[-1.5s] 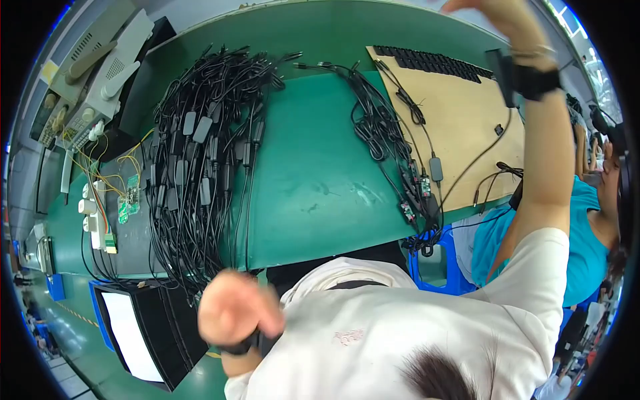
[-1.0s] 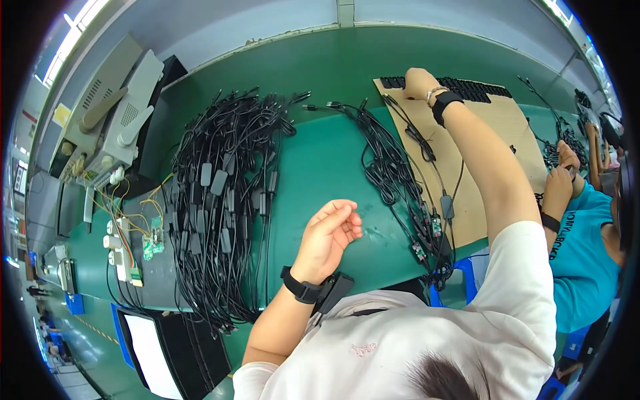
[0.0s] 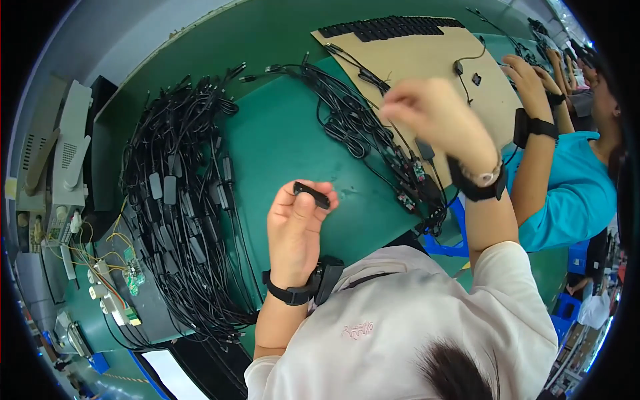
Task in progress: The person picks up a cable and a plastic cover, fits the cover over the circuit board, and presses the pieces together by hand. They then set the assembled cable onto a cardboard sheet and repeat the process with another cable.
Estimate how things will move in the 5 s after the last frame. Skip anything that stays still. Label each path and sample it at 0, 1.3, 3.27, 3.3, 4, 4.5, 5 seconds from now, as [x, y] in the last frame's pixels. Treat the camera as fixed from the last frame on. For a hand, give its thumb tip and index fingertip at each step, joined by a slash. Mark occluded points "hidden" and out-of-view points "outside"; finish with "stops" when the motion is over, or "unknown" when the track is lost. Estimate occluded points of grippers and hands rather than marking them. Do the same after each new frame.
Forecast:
black cable with inline circuit board: hidden [345, 171] [189, 225] [193, 224] [223, 235] [219, 226] [249, 195]
black plastic lower cover: [312, 195] [338, 177] [189, 227] [193, 226] [224, 237] [219, 228] [249, 197]
small bundle of black cables: [360, 125] [360, 125] [351, 129] [350, 128] [344, 117] [356, 122] [356, 137]
left hand: [304, 196]/[315, 182] [328, 172]/[343, 157] [163, 251]/[172, 174] [168, 250]/[178, 174] [190, 258]/[222, 185] [188, 246]/[217, 183] [227, 212]/[247, 165]
right hand: [387, 115]/[394, 109] [380, 174]/[373, 149] [379, 184]/[368, 180] [378, 183]/[366, 180] [369, 151]/[364, 152] [301, 51]/[296, 47] [314, 76]/[310, 75]

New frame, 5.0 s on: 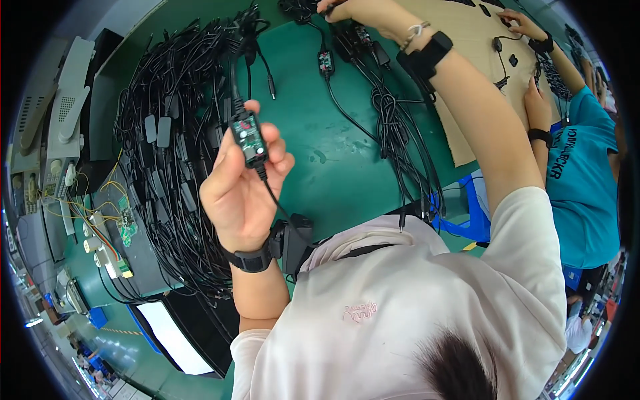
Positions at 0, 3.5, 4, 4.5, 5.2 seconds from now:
black cable with inline circuit board: [248, 138] [362, 118] [378, 135] [366, 110] [350, 124]
black plastic lower cover: [248, 140] hidden hidden hidden [348, 127]
small bundle of black cables: [378, 90] [379, 77] stops
left hand: [219, 155]/[249, 104] [385, 111]/[381, 109] [412, 115]/[407, 117] [403, 104]/[391, 106] [326, 94]/[353, 91]

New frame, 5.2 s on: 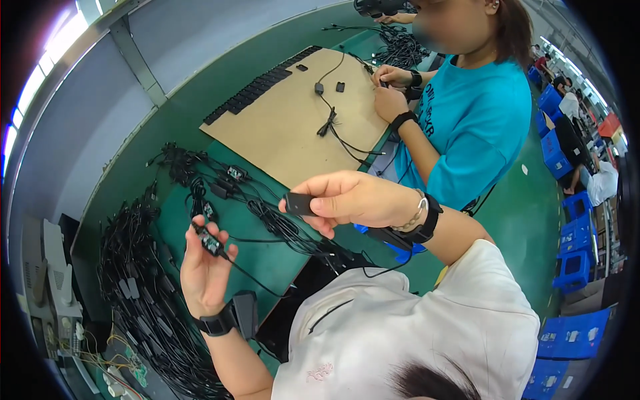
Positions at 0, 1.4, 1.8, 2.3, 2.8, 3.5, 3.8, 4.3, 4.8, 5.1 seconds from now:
black cable with inline circuit board: [210, 241] [228, 247] [229, 247] [227, 244] [242, 242] [242, 234] [244, 234] [249, 238] stops
black plastic lower cover: [210, 243] [229, 248] [229, 248] [227, 246] [241, 244] [241, 236] [244, 237] [250, 240] [245, 249] [247, 244]
black plastic upper cover: [301, 204] [252, 214] [249, 221] [241, 227] [243, 240] [244, 232] [245, 233] [248, 237] stops
left hand: [187, 233]/[203, 222] [238, 254]/[221, 236] [234, 252]/[222, 231] [228, 253]/[220, 226] [241, 256]/[232, 229] [249, 241]/[239, 223] [242, 241]/[230, 220] [250, 244]/[245, 234] [247, 249]/[238, 244] [255, 251]/[239, 244]
right hand: [312, 205]/[288, 210] [256, 207]/[241, 210] [251, 221]/[242, 211] [245, 243]/[239, 217] [254, 258]/[241, 227] [261, 250]/[237, 228] [256, 239]/[243, 216] [260, 238]/[254, 228] [257, 249]/[252, 238] [251, 247]/[252, 234]

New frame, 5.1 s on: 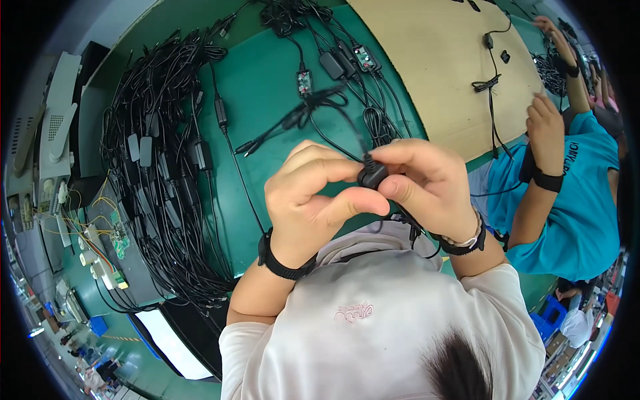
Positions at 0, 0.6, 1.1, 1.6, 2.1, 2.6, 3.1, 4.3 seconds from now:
black cable with inline circuit board: [373, 175] [381, 162] [384, 161] [237, 148] hidden hidden [96, 163] hidden
black plastic lower cover: [372, 177] [381, 163] [384, 162] [237, 149] hidden hidden hidden hidden
black plastic upper cover: [373, 174] [381, 161] [384, 160] [237, 146] hidden hidden hidden hidden
left hand: [379, 194]/[356, 168] [383, 181]/[366, 169] [384, 177]/[368, 174] [203, 166]/[263, 133] unknown
right hand: [380, 190]/[385, 167] [399, 151]/[386, 144] [399, 153]/[380, 138] [456, 197]/[416, 169] [520, 294]/[498, 254] [524, 236]/[499, 198] [515, 204]/[489, 173] [490, 173]/[478, 155]

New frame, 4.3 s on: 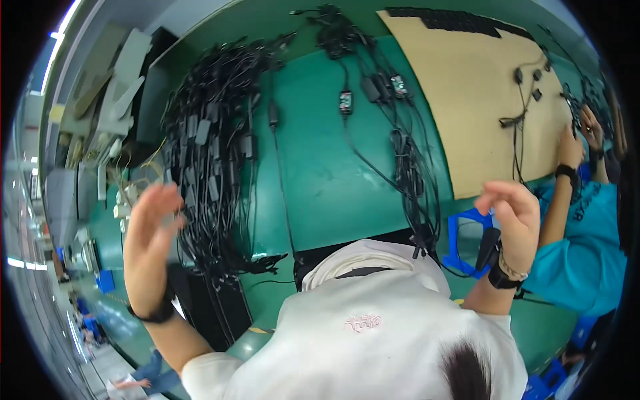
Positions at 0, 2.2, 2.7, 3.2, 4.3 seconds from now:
left hand: [165, 223]/[159, 183] [135, 258]/[67, 74] [282, 110]/[312, 93] [272, 77]/[299, 100] [304, 110]/[311, 113]
right hand: [499, 200]/[489, 183] [477, 197]/[476, 177] [487, 207]/[486, 183] [490, 208]/[489, 183] [438, 23]/[445, 25]

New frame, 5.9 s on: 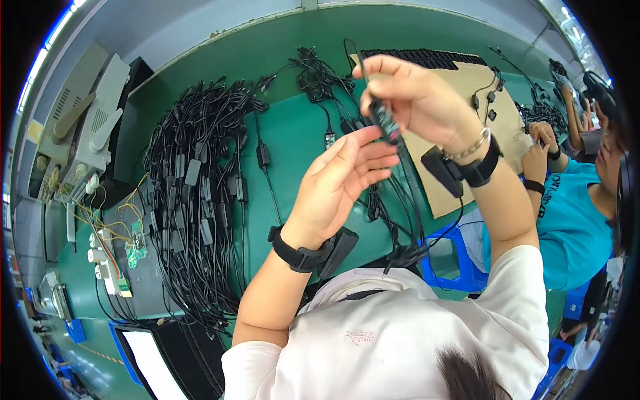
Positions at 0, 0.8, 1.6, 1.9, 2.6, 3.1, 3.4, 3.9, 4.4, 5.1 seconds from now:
black cable with inline circuit board: [385, 122] [406, 197] [350, 189] [337, 198] [518, 227] hidden [474, 29] [444, 123] [406, 202] [474, 235]
black plastic lower cover: [381, 122] hidden [350, 191] [299, 198] [377, 181] outside [297, 20] [421, 121] [397, 203] [465, 234]
left hand: [347, 135]/[371, 135] [407, 191]/[416, 186] [316, 198]/[355, 153] [260, 229]/[302, 135] [414, 213]/[389, 129] outside [286, 11]/outside [412, 124]/[426, 94] [411, 146]/[420, 134] [408, 225]/[410, 210]
right hand: [373, 80]/[354, 75] [411, 83]/[387, 65] [387, 92]/[390, 59] [435, 72]/[410, 48] unknown

